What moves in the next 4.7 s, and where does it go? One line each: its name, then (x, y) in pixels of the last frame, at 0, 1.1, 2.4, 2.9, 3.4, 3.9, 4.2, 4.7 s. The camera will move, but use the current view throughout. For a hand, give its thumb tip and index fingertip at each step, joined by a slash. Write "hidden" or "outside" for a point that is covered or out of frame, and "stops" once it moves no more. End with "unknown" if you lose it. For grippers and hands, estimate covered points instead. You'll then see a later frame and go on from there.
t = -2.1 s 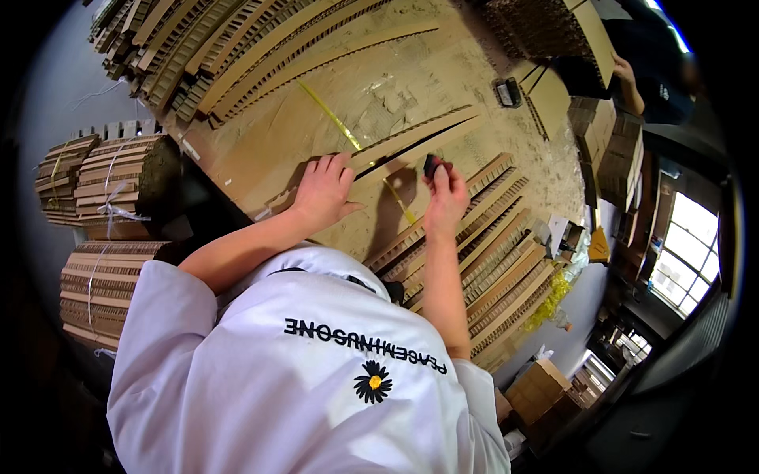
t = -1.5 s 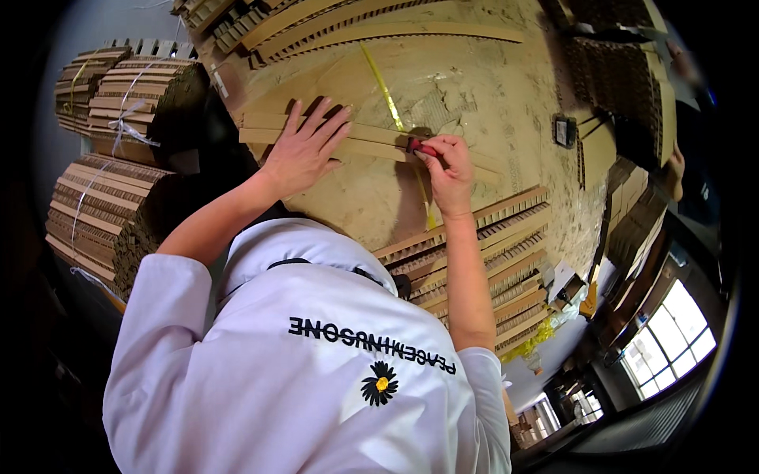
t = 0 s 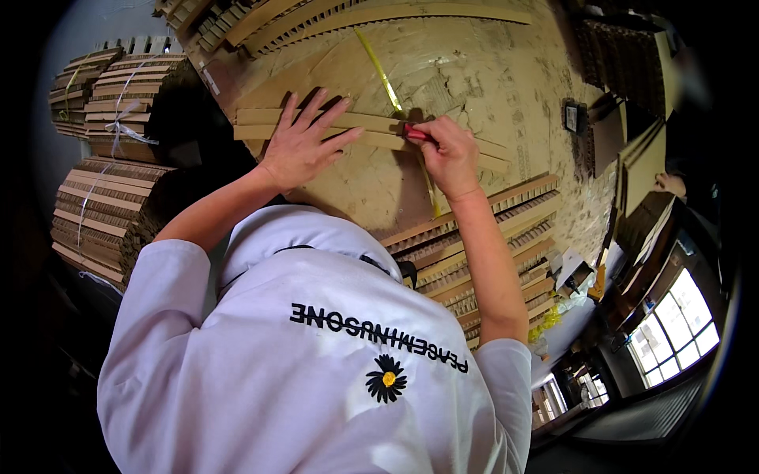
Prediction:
red-handled stamp: (414, 133) (445, 153) (443, 155) (503, 278) (448, 266) (465, 285) (464, 251) (454, 241)
pair of honeycomb cardboard strips: (372, 130) (381, 132) (375, 136) outside hidden hidden hidden hidden
bunch of four honeycomb cardboard strips: (457, 220) (457, 220) (457, 220) (457, 220) (463, 224) (466, 235) (474, 211) (454, 124)
left hand: (334, 155)/(360, 130) (322, 145)/(353, 131) (316, 144)/(350, 130) outside (419, 244)/(412, 217) (429, 264)/(423, 233) (418, 233)/(422, 208) (375, 167)/(412, 144)
right hand: (419, 137)/(419, 133) (447, 159)/(450, 150) (447, 159)/(445, 153) (503, 281)/(504, 274) (448, 270)/(453, 265) (466, 290)/(467, 285) (465, 261)/(466, 254) (458, 244)/(456, 238)

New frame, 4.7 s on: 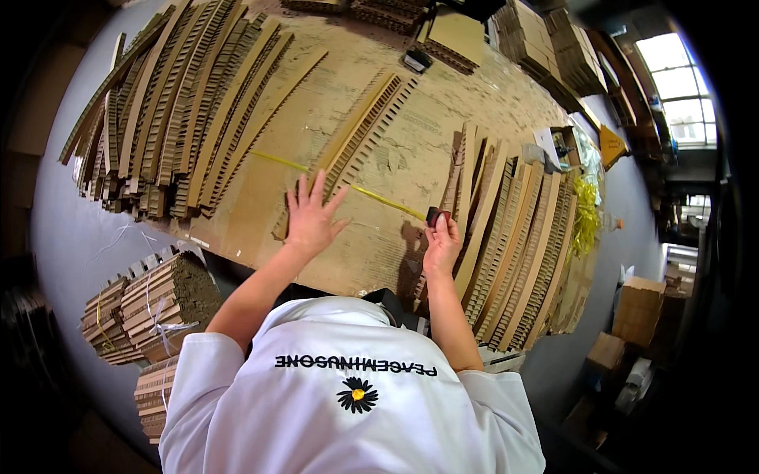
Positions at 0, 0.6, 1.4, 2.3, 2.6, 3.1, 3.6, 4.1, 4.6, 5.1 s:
red-handled stamp: (438, 217) (417, 188) (426, 195) (435, 161) (444, 97) (426, 62) (424, 63) (382, 124) (343, 163) (339, 167)
bunch of four honeycomb cardboard strips: (346, 148) (343, 151) (344, 160) (348, 154) (343, 155) (338, 156) (333, 160) (317, 202) (311, 205) (310, 206)
left hand: (340, 220)/(343, 185) (326, 205)/(330, 184) (322, 202)/(322, 190) (347, 217)/(317, 172) (323, 226)/(302, 177) (327, 220)/(292, 172) (327, 219)/(303, 169) (318, 243)/(292, 202) (324, 238)/(296, 197) (324, 236)/(297, 195)
right hand: (441, 216)/(437, 214) (419, 185)/(415, 187) (432, 192)/(427, 194) (440, 158)/(437, 161) (450, 96)/(446, 97) (424, 63)/(429, 60) (423, 64)/(429, 63) (388, 121)/(384, 117) (347, 167)/(342, 159) (347, 167)/(340, 162)

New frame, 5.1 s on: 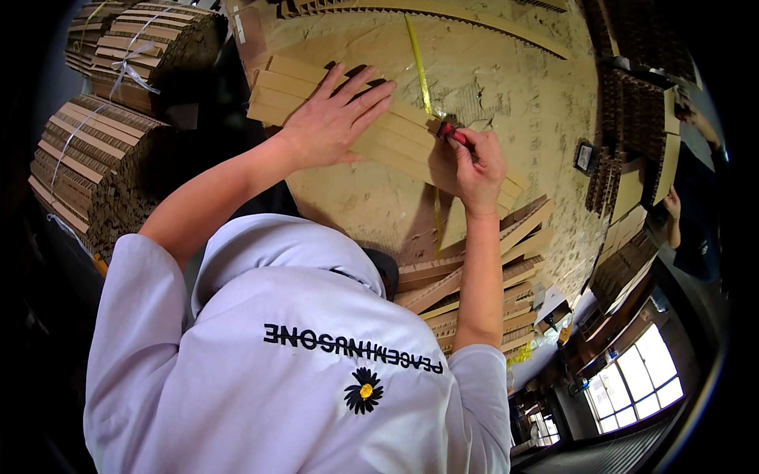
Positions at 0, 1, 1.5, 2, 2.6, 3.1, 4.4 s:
red-handled stamp: (451, 133) (446, 133) (447, 132) (489, 173) (469, 162) (467, 162) (470, 183)
right hand: (456, 142)/(459, 132) (449, 138)/(451, 134) (452, 137)/(453, 132) (487, 178)/(494, 171) (471, 169)/(476, 159) (473, 170)/(474, 162) (469, 189)/(478, 181)

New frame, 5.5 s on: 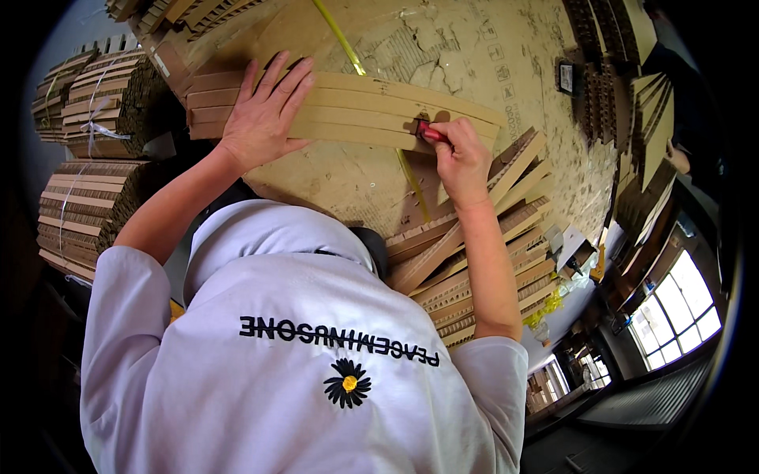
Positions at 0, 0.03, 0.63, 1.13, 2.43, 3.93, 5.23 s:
red-handled stamp: (428, 132) (428, 131) (434, 129) (439, 149) (434, 153) (474, 208) (354, 238)
bunch of four honeycomb cardboard strips: (347, 109) (348, 109) (349, 107) (348, 106) (347, 112) outside hidden
bunch of three honeycomb cardboard strips: hidden hidden hidden hidden hidden (450, 172) (401, 105)
left hand: (304, 139)/(311, 77) (304, 139)/(311, 77) (301, 137)/(311, 73) (303, 135)/(312, 73) (306, 146)/(315, 82) (430, 208)/(414, 171) (330, 81)/(347, 48)
right hand: (437, 137)/(434, 131) (437, 137)/(434, 131) (433, 137)/(436, 128) (440, 155)/(444, 145) (439, 159)/(438, 154) (479, 216)/(477, 208) (355, 240)/(351, 230)

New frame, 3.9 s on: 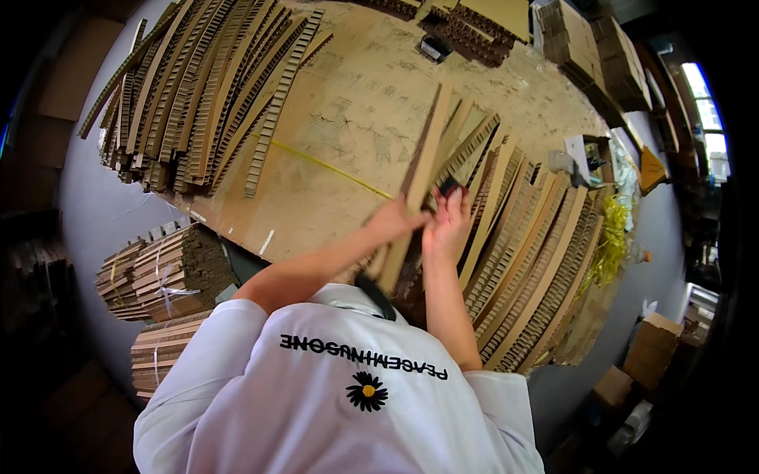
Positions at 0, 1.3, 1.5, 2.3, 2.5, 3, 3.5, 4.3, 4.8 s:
red-handled stamp: (451, 188) (391, 278) (384, 300) (413, 234) (413, 216) (443, 163) (456, 112) (366, 165) (361, 165)
bunch of three honeycomb cardboard strips: (417, 180) (347, 162) (350, 157) (348, 177) (348, 177) (349, 175) (342, 180) (317, 199) (314, 200)
left hand: (428, 217)/(406, 204) (306, 179)/(303, 154) (305, 183)/(307, 161) (296, 188)/(285, 154) (259, 171)/(263, 143) (337, 222)/(305, 179) (319, 231)/(305, 190) (316, 231)/(296, 191) (316, 230)/(297, 191)
right hand: (459, 191)/(454, 187) (392, 278)/(387, 274) (383, 301)/(384, 296) (420, 236)/(415, 232) (424, 215)/(417, 213) (445, 161)/(444, 157) (461, 111)/(460, 111) (371, 169)/(366, 161) (368, 167)/(362, 161)

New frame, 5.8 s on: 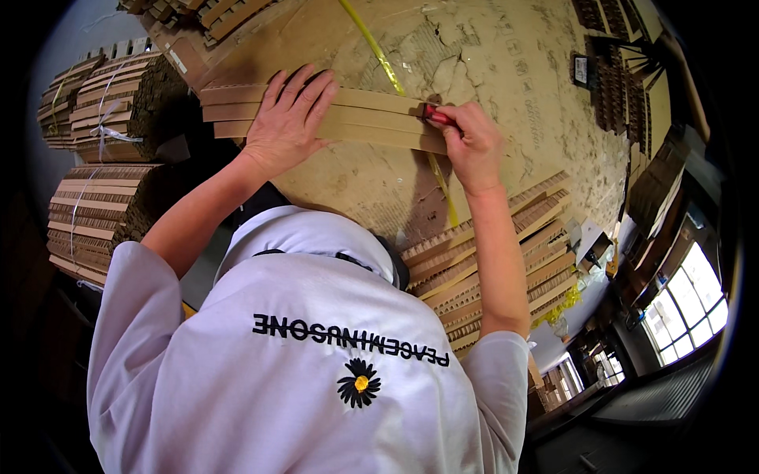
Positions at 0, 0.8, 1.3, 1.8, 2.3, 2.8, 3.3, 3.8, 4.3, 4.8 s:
red-handled stamp: (434, 114) (448, 135) (443, 134) (442, 132) (441, 133) (473, 150) (454, 152) (449, 150) stops
right hand: (441, 123)/(441, 115) (451, 141)/(452, 131) (448, 140)/(448, 132) (444, 139)/(445, 132) (444, 140)/(444, 133) (471, 156)/(478, 149) (457, 157)/(459, 148) (456, 158)/(455, 150) (454, 156)/(456, 149) (453, 162)/(452, 157)

